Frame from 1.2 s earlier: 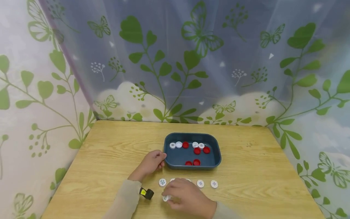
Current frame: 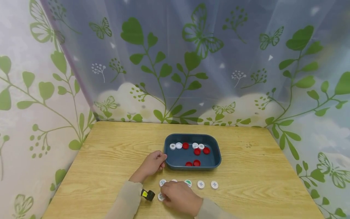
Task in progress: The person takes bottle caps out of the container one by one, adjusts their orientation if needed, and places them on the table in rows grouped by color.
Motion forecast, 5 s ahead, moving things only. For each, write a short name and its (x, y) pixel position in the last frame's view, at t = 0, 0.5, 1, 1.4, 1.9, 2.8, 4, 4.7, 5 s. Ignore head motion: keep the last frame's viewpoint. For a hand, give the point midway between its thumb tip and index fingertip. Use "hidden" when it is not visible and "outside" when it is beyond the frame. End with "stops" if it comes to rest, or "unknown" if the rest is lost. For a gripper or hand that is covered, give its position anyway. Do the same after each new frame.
white bottle cap with QR code: (201, 146) (201, 146) hidden hidden hidden hidden (199, 154) stops
left hand: (167, 155) (166, 148) (166, 149) (166, 148) (166, 149) (166, 150) (166, 147) (170, 150) (170, 151)
right hand: (165, 194) (166, 189) (190, 140) (198, 146) (197, 147) (202, 160) (197, 152) stops

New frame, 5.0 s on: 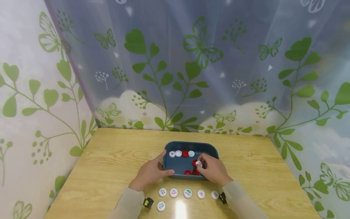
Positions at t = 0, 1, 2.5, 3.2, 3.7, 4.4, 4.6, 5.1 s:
white bottle cap with QR code: (199, 164) (175, 207) stops
white bottle cap with QR code: (191, 153) (191, 153) (191, 153) (191, 153) (194, 157) (198, 162) (198, 161) (196, 163)
right hand: (196, 162) (173, 203) (175, 195) (190, 149) (189, 154) (194, 160) (194, 159) (193, 162)

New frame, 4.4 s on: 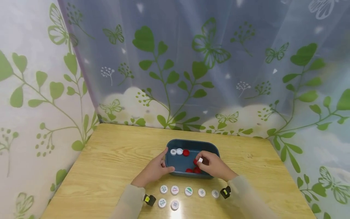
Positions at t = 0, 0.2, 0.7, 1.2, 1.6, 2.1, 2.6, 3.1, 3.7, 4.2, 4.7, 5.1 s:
white bottle cap with QR code: (200, 161) (200, 160) (198, 162) (201, 158) (193, 199) (189, 207) stops
plain white bottle cap: (179, 151) (179, 151) (179, 151) (179, 151) (179, 151) (179, 151) (179, 151) (179, 151) (179, 151) (180, 152) (180, 153) (195, 158)
right hand: (196, 159) (196, 158) (195, 161) (197, 157) (190, 194) (186, 203) (186, 203) (189, 192) (180, 147) (179, 152) (179, 152) (191, 157)

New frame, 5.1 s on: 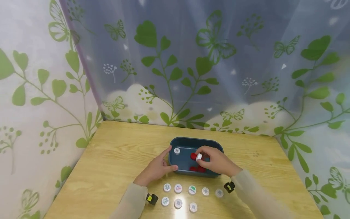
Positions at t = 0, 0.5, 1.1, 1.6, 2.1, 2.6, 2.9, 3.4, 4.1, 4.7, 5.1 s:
plain white bottle cap: (199, 157) (203, 160) (204, 160) (210, 201) (208, 210) stops
right hand: (194, 156) (200, 157) (201, 158) (206, 196) (203, 206) (204, 206) (203, 205) (197, 154) (179, 149) (174, 151) (175, 151)

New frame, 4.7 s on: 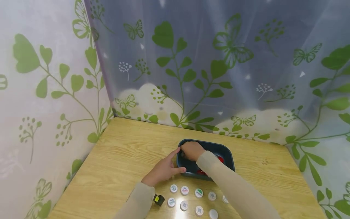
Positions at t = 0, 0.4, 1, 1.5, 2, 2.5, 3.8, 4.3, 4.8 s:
white bottle cap with dark QR code: (183, 155) (183, 155) (216, 184) (229, 209) (231, 214) stops
right hand: (182, 152) (183, 152) (213, 181) (224, 206) (225, 210) (224, 211) (201, 156) stops

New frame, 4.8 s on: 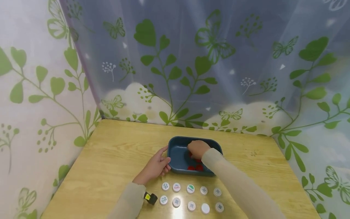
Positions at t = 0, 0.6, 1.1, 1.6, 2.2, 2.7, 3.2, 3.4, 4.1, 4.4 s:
red bottle cap: (191, 155) (191, 155) (192, 146) (179, 194) outside (162, 217) (163, 216) (163, 216) hidden hidden
right hand: (191, 154) (191, 155) (190, 148) (176, 193) (158, 216) (160, 215) (163, 209) (182, 178) (200, 156) (200, 158)

